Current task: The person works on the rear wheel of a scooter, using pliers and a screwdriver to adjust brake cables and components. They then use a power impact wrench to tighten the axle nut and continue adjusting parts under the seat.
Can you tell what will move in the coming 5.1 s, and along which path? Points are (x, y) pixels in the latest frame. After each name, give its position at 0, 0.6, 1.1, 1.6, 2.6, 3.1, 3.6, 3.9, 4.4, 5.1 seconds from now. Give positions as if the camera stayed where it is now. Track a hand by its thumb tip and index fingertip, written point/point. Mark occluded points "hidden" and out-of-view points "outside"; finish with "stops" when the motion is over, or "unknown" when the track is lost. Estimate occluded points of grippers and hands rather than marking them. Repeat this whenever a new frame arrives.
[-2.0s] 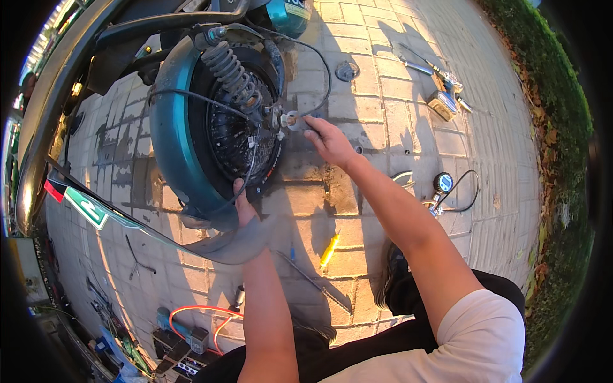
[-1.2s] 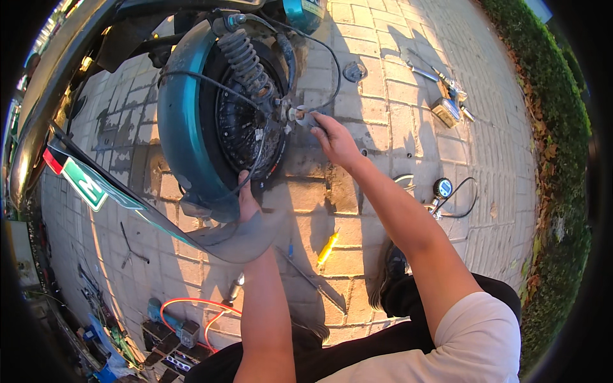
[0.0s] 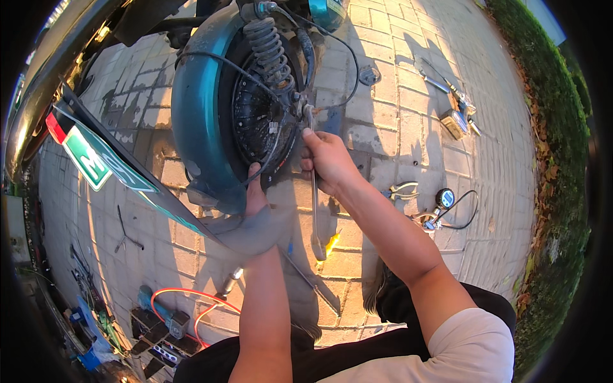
large steel combination wrench: (314, 187) (331, 172) (344, 160) (342, 133) (343, 134) (319, 191) (341, 122) (309, 182) (342, 125) (342, 144)
left hand: (255, 166)/(242, 162) (268, 166)/(246, 160) (267, 170)/(243, 165) (251, 185)/(239, 178) (240, 195)/(229, 188) (247, 190)/(235, 185) (236, 193)/(223, 185) (246, 190)/(227, 182) (239, 189)/(232, 183) (239, 189)/(228, 183)
right hand: (309, 135)/(302, 142) (334, 125)/(334, 113) (328, 141)/(330, 135) (324, 129)/(324, 116) (327, 129)/(324, 112) (307, 140)/(302, 148) (324, 124)/(321, 108) (306, 140)/(298, 147) (327, 125)/(325, 111) (325, 138)/(327, 124)

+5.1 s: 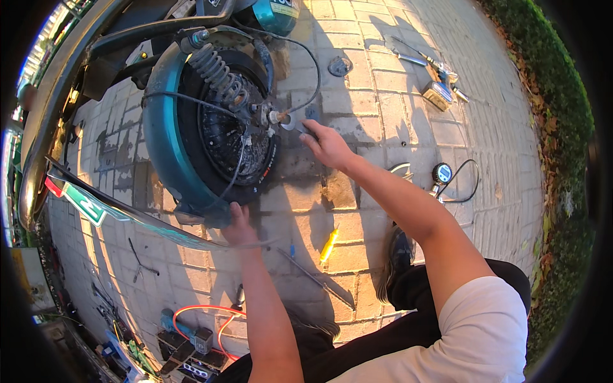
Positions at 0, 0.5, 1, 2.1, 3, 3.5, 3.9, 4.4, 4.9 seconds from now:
large steel combination wrench: (321, 141) (318, 112) (337, 148) (287, 280) (298, 282) stops
blue cordless impact wrench with long socket: (443, 76) (443, 76) (443, 76) (442, 88) (464, 143) (406, 216) (396, 228) (396, 174) (394, 170)
left hand: (231, 203)/(221, 199) (231, 202)/(220, 199) (241, 204)/(243, 201) (296, 276)/(287, 275) (286, 341)/(279, 341) (278, 326)/(276, 310) (288, 327)/(285, 322) (355, 261)/(349, 263) (349, 243)/(350, 245)
right hand: (302, 138)/(301, 125) (303, 119)/(292, 105) (316, 141)/(320, 135) (437, 125)/(440, 113) (463, 167)/(462, 157) (419, 233)/(408, 214) (405, 243)/(400, 233) (402, 176)/(408, 174) (345, 83)/(345, 83)

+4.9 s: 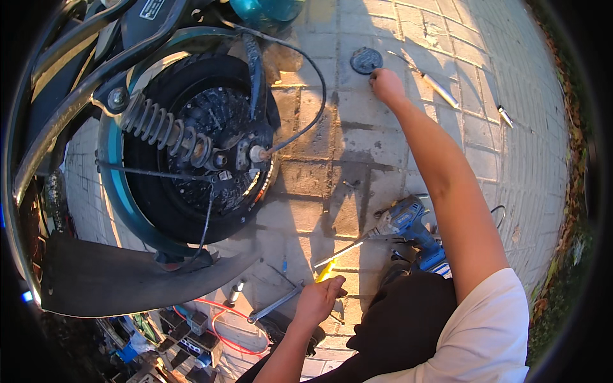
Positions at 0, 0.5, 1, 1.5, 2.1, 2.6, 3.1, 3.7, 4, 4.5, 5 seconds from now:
blue cordless impact wrench with long socket: (400, 218) (400, 218) (400, 211) (441, 236) (453, 221) (443, 220) (440, 202) (443, 198) (442, 200) (443, 188) (442, 193)
small dark bolt: (374, 75) (351, 235) (307, 228) (249, 187) (258, 194) hidden hidden hidden hidden hidden hidden
left hand: (338, 280)/(340, 278) (359, 245)/(352, 226) (299, 215)/(302, 208) (237, 195)/(243, 187) (248, 195)/(256, 190) (240, 188)/(249, 184) (242, 189)/(246, 174) (199, 190)/(230, 173) (205, 190)/(231, 173) stops
right hand: (371, 80)/(371, 79) (352, 241)/(353, 242) (419, 248)/(425, 232) (431, 268)/(429, 247) (432, 255)/(431, 244) (420, 250)/(420, 227) (415, 234)/(416, 229) (419, 235)/(420, 227) (419, 237)/(420, 228) (429, 234)/(419, 217) (425, 235)/(416, 218)

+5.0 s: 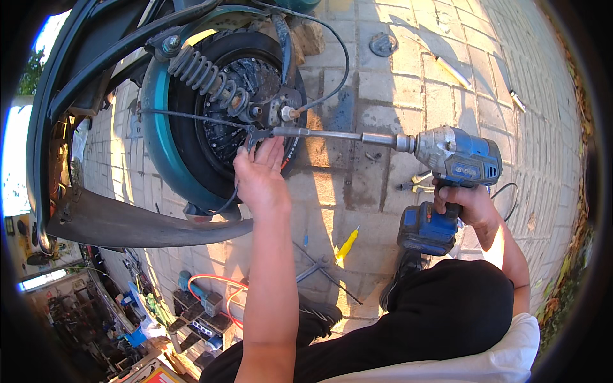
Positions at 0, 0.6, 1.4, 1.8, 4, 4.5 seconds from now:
blue cordless impact wrench with long socket: (458, 156) (461, 159) (464, 145) (490, 206) hidden (59, 175)
left hand: (239, 148)/(261, 133) (239, 148)/(261, 133) (242, 151)/(266, 139) (270, 348)/(271, 329) unknown
right hand: (444, 195)/(435, 181) (443, 196)/(439, 177) (451, 177)/(447, 155) (493, 232)/(494, 198) unknown

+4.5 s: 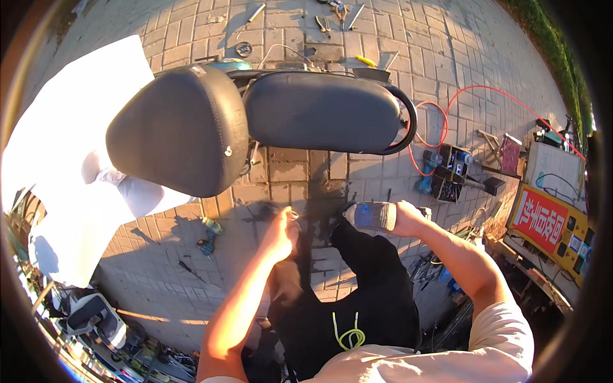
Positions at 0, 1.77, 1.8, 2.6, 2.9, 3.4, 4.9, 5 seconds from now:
blue cordless impact wrench with long socket: (372, 216) (415, 179) stops
small cylindrical brake cable fitting: hidden hidden hidden hidden hidden (325, 105) (292, 172) (292, 171)
left hand: (297, 222)/(291, 206) (244, 182)/(240, 181) (245, 179)/(241, 177) (270, 138)/(265, 130) (281, 106)/(279, 99) (272, 103)/(266, 91) (265, 141)/(261, 139) (264, 142)/(261, 141)
right hand: (381, 227)/(381, 217) (367, 178)/(368, 168) (357, 189)/(357, 179) (302, 182)/(306, 177) (320, 116)/(320, 118) (329, 102)/(328, 102) (286, 172)/(286, 171) (286, 172)/(286, 171)

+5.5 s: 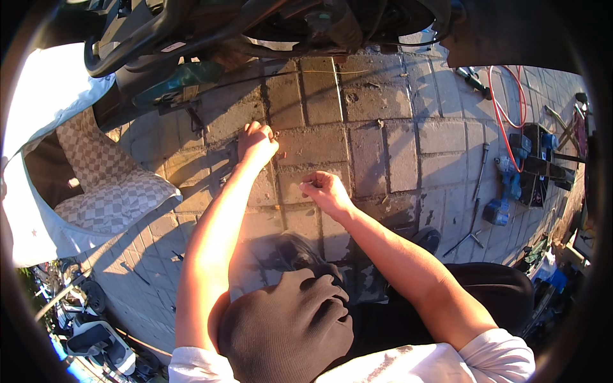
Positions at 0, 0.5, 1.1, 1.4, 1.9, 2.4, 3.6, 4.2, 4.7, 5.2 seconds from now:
small metal bolt: (275, 140) (297, 168) (320, 108) (294, 67) hidden hidden hidden hidden hidden hidden
left hand: (271, 140)/(268, 137) (294, 169)/(296, 165) (270, 136)/(267, 132) (255, 70)/(259, 68) (272, 51)/(284, 48) (260, 46)/(277, 45) (265, 54)/(276, 54) (259, 59)/(274, 64) (252, 82)/(257, 65) (255, 55)/(262, 49)
right hand: (303, 186)/(303, 182) (304, 167)/(299, 172) (321, 113)/(322, 115) (295, 71)/(296, 74) (279, 77)/(282, 69) (272, 75)/(276, 65) (282, 59)/(279, 60) (283, 67)/(277, 66) (304, 89)/(300, 95) (284, 69)/(282, 69)

